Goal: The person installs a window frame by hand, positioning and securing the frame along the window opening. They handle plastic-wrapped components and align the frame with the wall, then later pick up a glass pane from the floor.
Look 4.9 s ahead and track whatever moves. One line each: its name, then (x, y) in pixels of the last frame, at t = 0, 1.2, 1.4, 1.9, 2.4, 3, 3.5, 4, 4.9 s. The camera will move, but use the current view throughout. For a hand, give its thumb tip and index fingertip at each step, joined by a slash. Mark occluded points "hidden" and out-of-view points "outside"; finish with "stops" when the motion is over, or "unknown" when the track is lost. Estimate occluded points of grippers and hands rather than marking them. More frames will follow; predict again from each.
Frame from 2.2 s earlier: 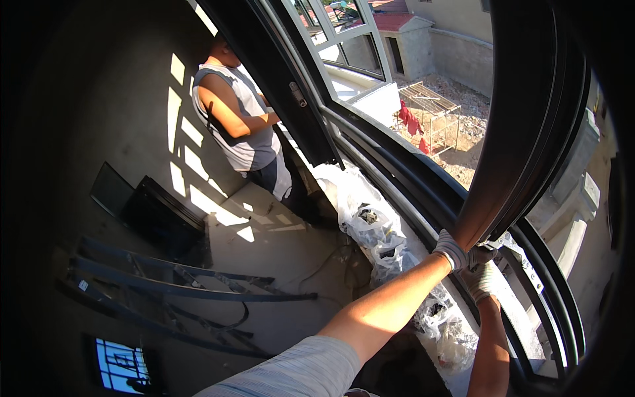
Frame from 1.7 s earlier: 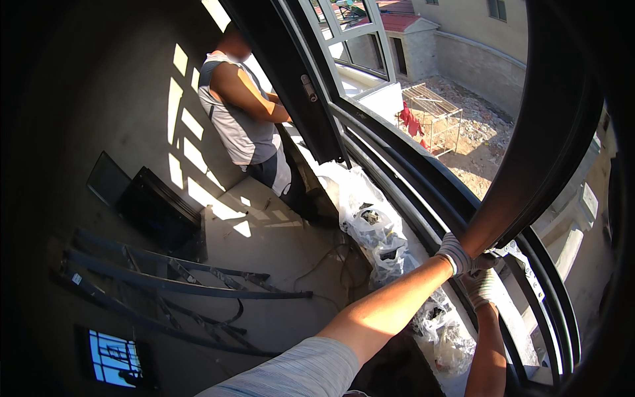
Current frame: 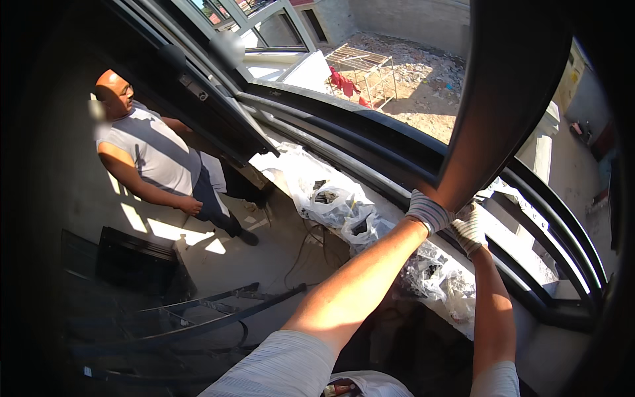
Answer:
black window sash: (511, 94) (416, 94) stops
short dark glazing bead: hidden (464, 282) (455, 283) (450, 281) (463, 288) stops
left hand: (470, 208)/(462, 188) (382, 300)/(378, 289) (393, 304)/(388, 293) (398, 309)/(393, 300) (464, 316)/(463, 312) (526, 320)/(525, 317) (556, 326)/(559, 314) (549, 320)/(557, 310) (551, 311)/(556, 302)
right hand: (449, 215)/(452, 204) (464, 294)/(473, 283) (451, 290)/(462, 280) (457, 296)/(469, 283) (556, 291)/(561, 287) (573, 288)/(577, 284) (567, 297)/(569, 291) (573, 288)/(576, 281) (570, 292)/(572, 285)

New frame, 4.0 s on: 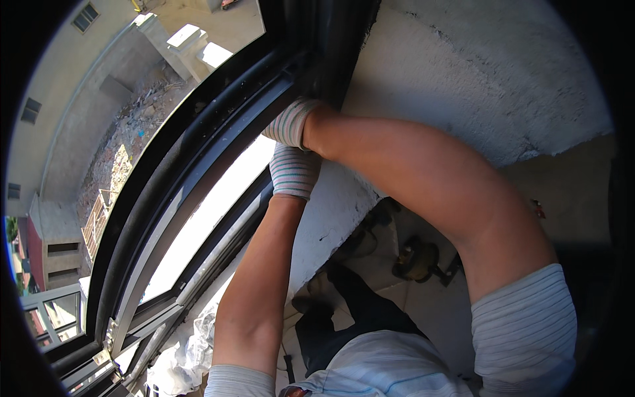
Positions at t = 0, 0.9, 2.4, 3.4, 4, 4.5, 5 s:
left hand: (315, 144)/(307, 125) (302, 142)/(296, 127) (325, 139)/(318, 129) (328, 137)/(321, 125) (318, 125)/(310, 116) (294, 119)/(291, 108) (322, 139)/(307, 122)
right hand: (259, 122)/(254, 111) (263, 128)/(258, 120) (282, 123)/(281, 121) (285, 120)/(281, 113) (271, 127)/(264, 107) (269, 125)/(262, 107) (265, 119)/(259, 107)

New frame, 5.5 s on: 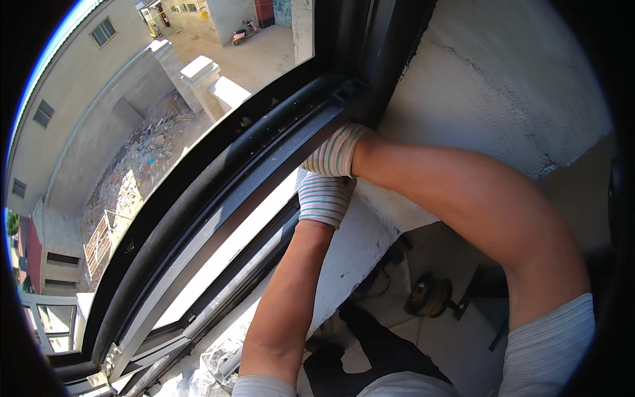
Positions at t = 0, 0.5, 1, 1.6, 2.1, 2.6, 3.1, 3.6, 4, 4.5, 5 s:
short dark glazing bead: hidden (345, 141) (368, 133) (374, 127) (354, 121) (381, 120) (377, 122) (328, 168) (297, 272) (261, 328) (291, 312)
left hand: (351, 172)/(343, 157) (332, 165)/(325, 161) (303, 138)/(322, 139) (314, 141)/(323, 141) (321, 153)/(321, 148) (320, 140)/(324, 140) (334, 147)/(328, 142) (293, 176)/(301, 171) (311, 273)/(298, 257) (265, 328)/(250, 320) (302, 309)/(289, 307)
right hand: (299, 151)/(296, 146) (326, 167)/(342, 147) (326, 142)/(349, 136) (328, 138)/(352, 137) (324, 142)/(341, 138) (340, 139)/(359, 125) (327, 133)/(359, 122) (294, 177)/(323, 158) (311, 282)/(318, 255) (308, 330)/(305, 303) (321, 308)/(321, 295)

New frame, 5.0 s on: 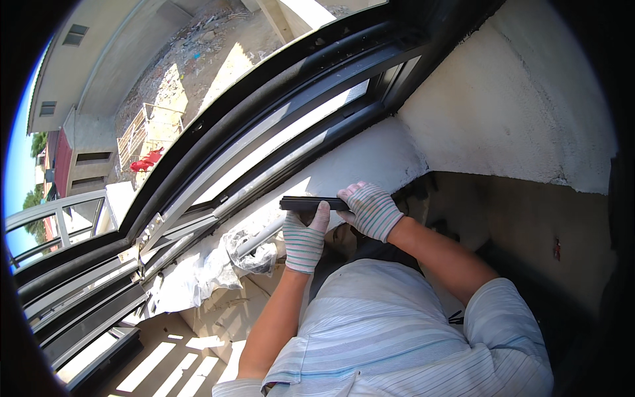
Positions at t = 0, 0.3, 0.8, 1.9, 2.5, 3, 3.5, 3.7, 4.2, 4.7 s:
short dark glazing bead: (317, 204) (343, 173) (373, 175) (366, 181) stops
long dark glazing bead: hidden hidden hidden (263, 168) (258, 173) (267, 185) (318, 190) (312, 190) (316, 184) (316, 178)
left hand: (327, 205)/(316, 200) (315, 214)/(306, 206) (292, 239)/(287, 235) (182, 185)/(178, 185) (172, 216)/(159, 209) (191, 245)/(202, 231) (233, 244)/(246, 238) (241, 244)/(254, 239) (332, 293)/(336, 291) (329, 328)/(331, 327)
right hand: (342, 210)/(345, 199) (335, 196)/(341, 191) (367, 170)/(368, 175) (338, 47)/(301, 42) (343, 49)/(304, 51) (375, 104)/(345, 108) (379, 137)/(374, 141) (374, 132)/(371, 137) (370, 134)/(371, 146) (367, 138)/(373, 155)

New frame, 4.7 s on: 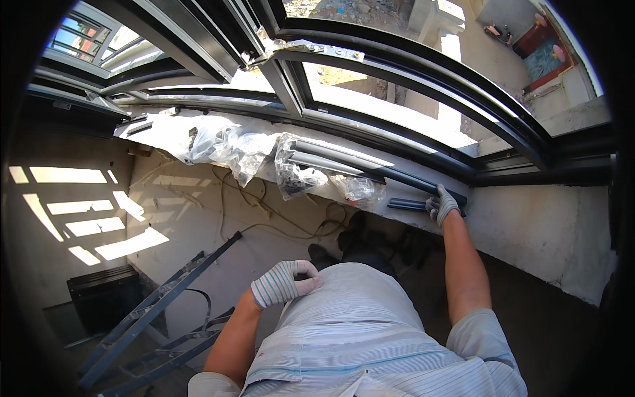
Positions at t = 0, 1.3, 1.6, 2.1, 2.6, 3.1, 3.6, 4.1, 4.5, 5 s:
long dark glazing bead: (384, 171) (339, 168) hidden hidden hidden hidden hidden hidden hidden hidden
left hand: (319, 283)/(318, 284) (301, 335)/(308, 336) (309, 334)/(316, 332) (317, 366)/(321, 363) (365, 364)/(366, 360) outside outside outside outside outside
right hand: (440, 182)/(432, 196) (310, 227)/(320, 232) (314, 230)/(314, 232) (310, 246)/(309, 246) (244, 327)/(249, 325) (235, 356)/(237, 354) (242, 388)/(244, 386) outside outside outside

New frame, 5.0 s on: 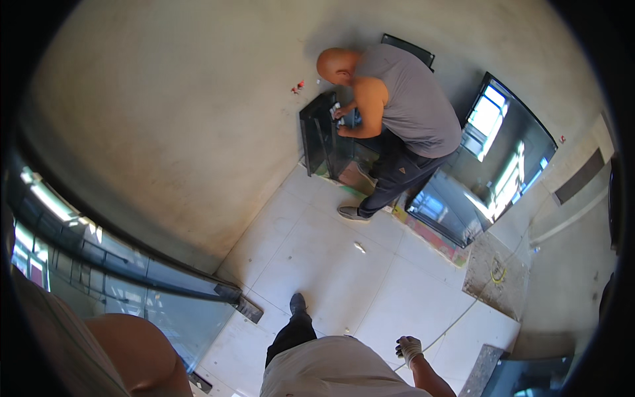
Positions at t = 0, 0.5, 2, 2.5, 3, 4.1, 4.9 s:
left hand: (186, 269)/(139, 234) (303, 198)/(294, 201) (267, 170)/(258, 171) (265, 182)/(254, 188) (226, 224)/(225, 231) (230, 208)/(229, 214) (230, 208)/(229, 214)
right hand: (402, 338)/(397, 342) (389, 299)/(384, 303) (353, 232)/(349, 236) (354, 226)/(350, 231) (352, 224)/(348, 229) (343, 228)/(338, 234) (336, 209)/(333, 217)

